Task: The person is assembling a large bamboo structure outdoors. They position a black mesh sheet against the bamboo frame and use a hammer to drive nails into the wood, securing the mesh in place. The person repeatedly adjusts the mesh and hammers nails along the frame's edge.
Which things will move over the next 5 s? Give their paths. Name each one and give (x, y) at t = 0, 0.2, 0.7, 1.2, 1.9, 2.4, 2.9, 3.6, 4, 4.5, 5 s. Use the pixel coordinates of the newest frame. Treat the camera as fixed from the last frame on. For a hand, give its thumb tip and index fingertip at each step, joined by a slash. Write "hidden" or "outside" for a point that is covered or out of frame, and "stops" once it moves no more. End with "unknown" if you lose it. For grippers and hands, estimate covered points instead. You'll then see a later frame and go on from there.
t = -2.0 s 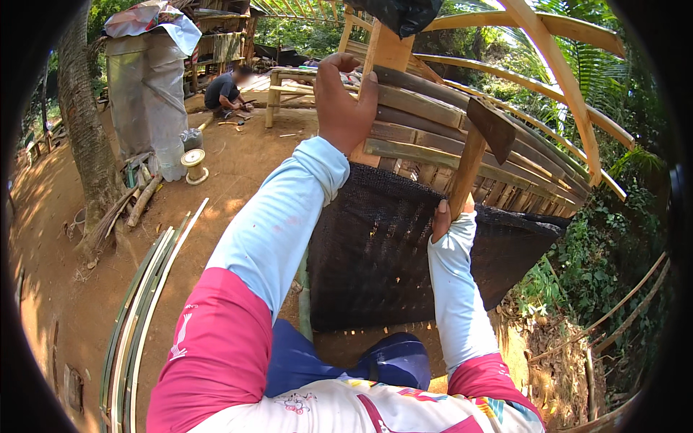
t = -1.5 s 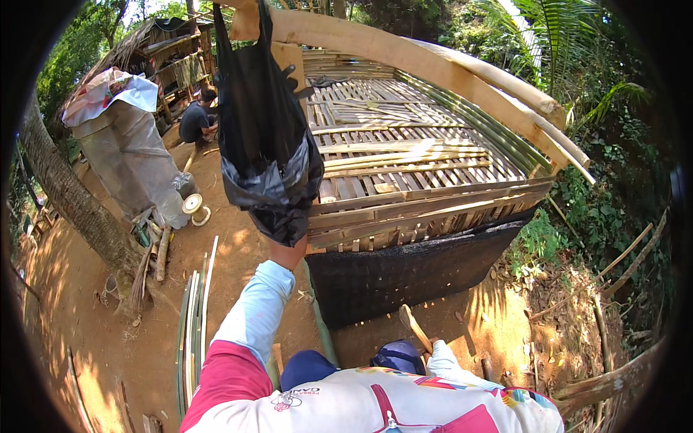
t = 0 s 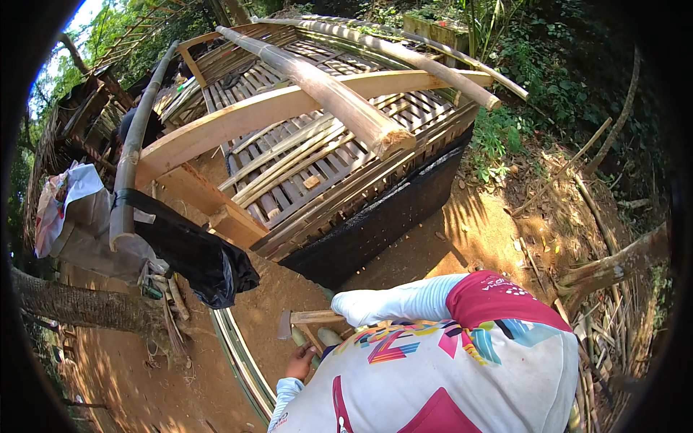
hatchet with wooden handle: (306, 318) (277, 314) (243, 288) (281, 277) (398, 314) (464, 315) hidden hidden hidden hidden hidden
black plastic bag: (200, 254) (200, 254) (200, 254) (200, 254) (221, 254) (194, 242) (180, 233) (179, 243) (186, 238) stops
left hand: (311, 348)/(309, 345) (289, 312)/(297, 305) (254, 288)/(258, 286) (290, 291)/(297, 285) (221, 260)/(222, 254) (214, 267)/(211, 266) (204, 242)/(192, 242) (210, 254)/(195, 252) (190, 252)/(188, 248) (193, 256)/(189, 255) (196, 253)/(195, 254)
right hand: (346, 316)/(343, 315) (313, 322)/(310, 319) (282, 318)/(280, 294) (315, 317)/(320, 297) (414, 331)/(418, 325) (470, 331)/(473, 330) unknown

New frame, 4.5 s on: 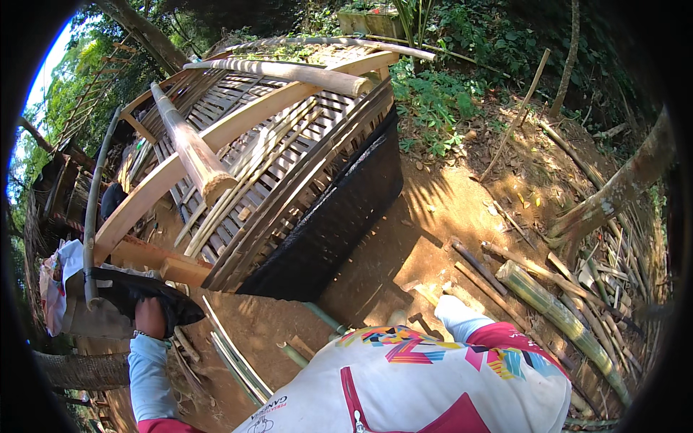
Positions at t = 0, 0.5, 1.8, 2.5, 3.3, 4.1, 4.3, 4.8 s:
hatchet with wooden handle: hidden hidden (427, 293) (430, 290) (437, 297) (408, 260) (386, 240) (362, 245)
handful of small nails: hidden hidden hidden (196, 324) (273, 309) (300, 299) (321, 289) hidden
left hand: (159, 305)/(157, 305) (159, 302)/(159, 303) (152, 303)/(149, 301) (195, 333)/(193, 325) (264, 307)/(269, 292) (278, 290)/(301, 273) (301, 278)/(324, 264) (366, 259)/(388, 254)

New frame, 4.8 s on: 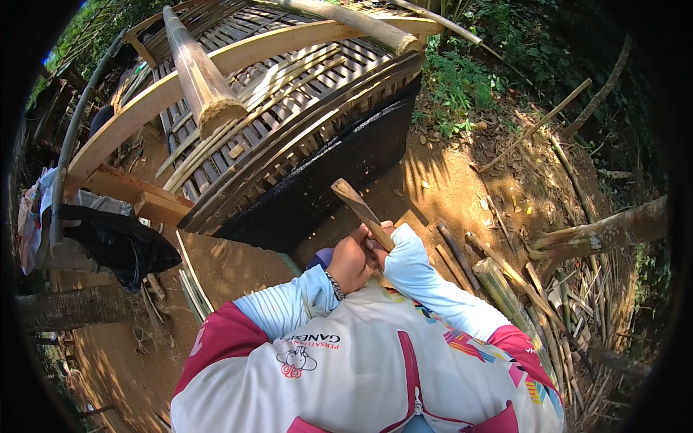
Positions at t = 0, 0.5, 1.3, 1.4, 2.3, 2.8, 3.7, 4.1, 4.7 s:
hatchet with wooden handle: (362, 211) (457, 211) (411, 130) (414, 120) (437, 54) (432, 48) (432, 49) (428, 46) (424, 40)
handful of small nails: hidden hidden hidden hidden (408, 92) hidden hidden hidden (421, 71)
long brown bamboo slat: (303, 141) (303, 141) (303, 141) (303, 141) (303, 141) (267, 97) (266, 96) (264, 96) (273, 95)
left hand: (362, 226)/(386, 226) (337, 183)/(349, 194) (403, 143)/(401, 142) (419, 138)/(419, 134) (402, 92)/(409, 87) (397, 86)/(401, 81) (393, 84)/(398, 80) (395, 82)/(399, 78) (416, 71)/(421, 69)
right hand: (378, 246)/(376, 235) (448, 231)/(455, 231) (419, 148)/(424, 150) (426, 139)/(430, 136) (421, 66)/(416, 61) (417, 62)/(413, 49) (417, 62)/(412, 49) (414, 58)/(414, 45) (409, 56)/(409, 45)

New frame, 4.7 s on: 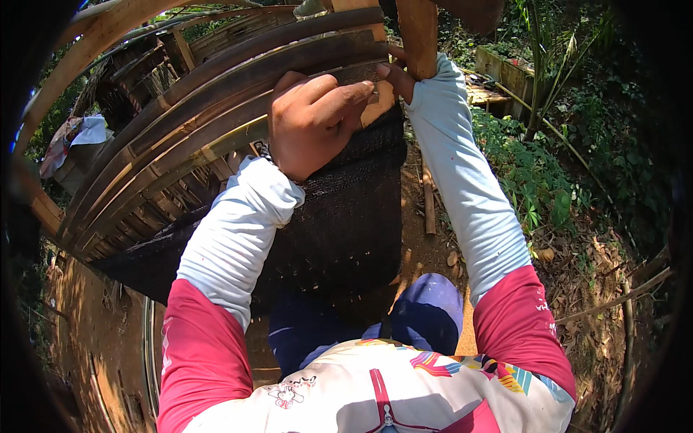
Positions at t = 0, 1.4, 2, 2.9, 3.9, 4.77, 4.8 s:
hatchet with wooden handle: (420, 32) (452, 55) (427, 147) (429, 134) (390, 29) (441, 33) (439, 35)
handful of small nails: (374, 95) hidden hidden hidden (276, 80) hidden hidden
long brown bamboo slat: (206, 132) (205, 129) (208, 128) (196, 136) (166, 161) (194, 137) (190, 141)
left hand: (360, 97)/(369, 86) (365, 85)/(363, 87) (366, 83)/(364, 86) (365, 79)/(366, 78) (256, 66)/(294, 58) (41, 280)/(42, 268) (35, 286)/(34, 275)
right hand: (374, 69)/(390, 51) (399, 92)/(407, 87) (406, 201)/(418, 182) (411, 172)/(422, 156) (327, 69)/(360, 44) (397, 66)/(414, 48) (400, 66)/(414, 50)

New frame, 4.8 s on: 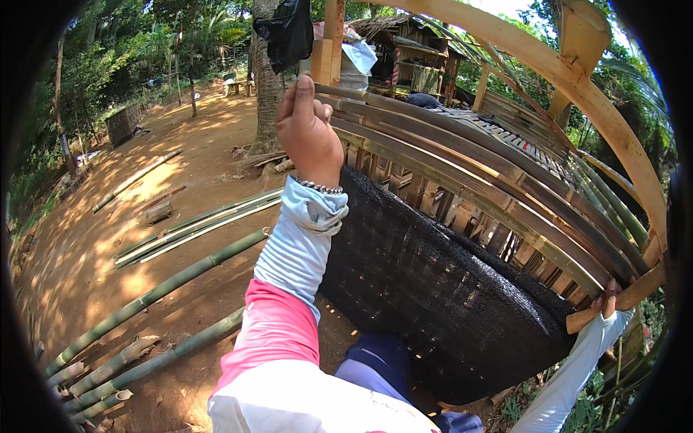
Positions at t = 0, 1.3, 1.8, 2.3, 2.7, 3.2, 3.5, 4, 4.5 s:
hatchet with wooden handle: (641, 288) (642, 300) (643, 290) (643, 275) stops
handful of small nails: hidden (335, 170) (436, 272) (457, 311) (470, 337) (465, 348) (462, 356) (478, 353) (581, 317)
long brown bamboo slat: (476, 182) (491, 191) (510, 198) (514, 206) (519, 207) (520, 210) (521, 212) (515, 209) (511, 206)
left hand: (300, 83)/(307, 78) (292, 165)/(330, 138) (432, 259)/(449, 236) (468, 298)/(485, 297) (472, 332)/(486, 322) (472, 334)/(478, 332) (468, 348)/(474, 344) (475, 351)/(476, 351) (576, 321)/(580, 312)
right hand: (612, 288)/(623, 283) (616, 286)/(627, 280) (617, 288)/(629, 280) (608, 277)/(622, 271) stops

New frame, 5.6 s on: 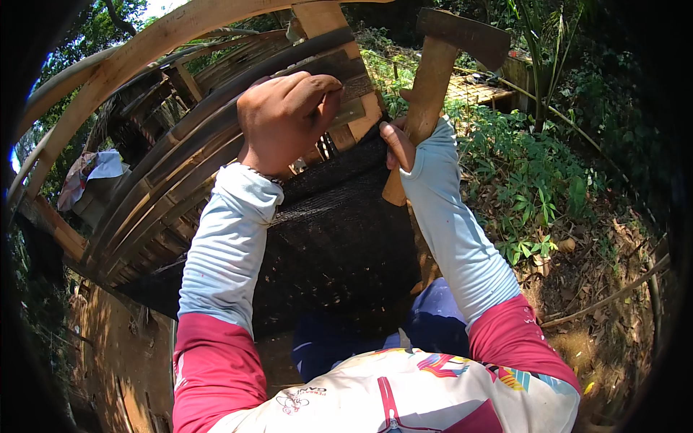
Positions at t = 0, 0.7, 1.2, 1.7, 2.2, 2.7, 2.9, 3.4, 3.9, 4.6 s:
hatchet with wooden handle: (432, 78) (400, 86) (392, 70) (393, 71) (388, 66) (419, 116) (412, 128) (400, 148) (401, 148) (398, 138)
left hand: (334, 90)/(333, 85) (338, 106)/(336, 98) (341, 115)/(340, 105) (344, 119)/(341, 108) (348, 115)/(340, 108) (346, 101)/(344, 93) stops
right hand: (383, 127)/(402, 96) (361, 135)/(371, 108) (346, 120)/(349, 115) (349, 125)/(350, 121) (351, 124)/(348, 120) (378, 158)/(385, 153) (374, 170)/(382, 164) (386, 191)/(395, 178) (390, 179)/(403, 155) (387, 177)/(403, 149)

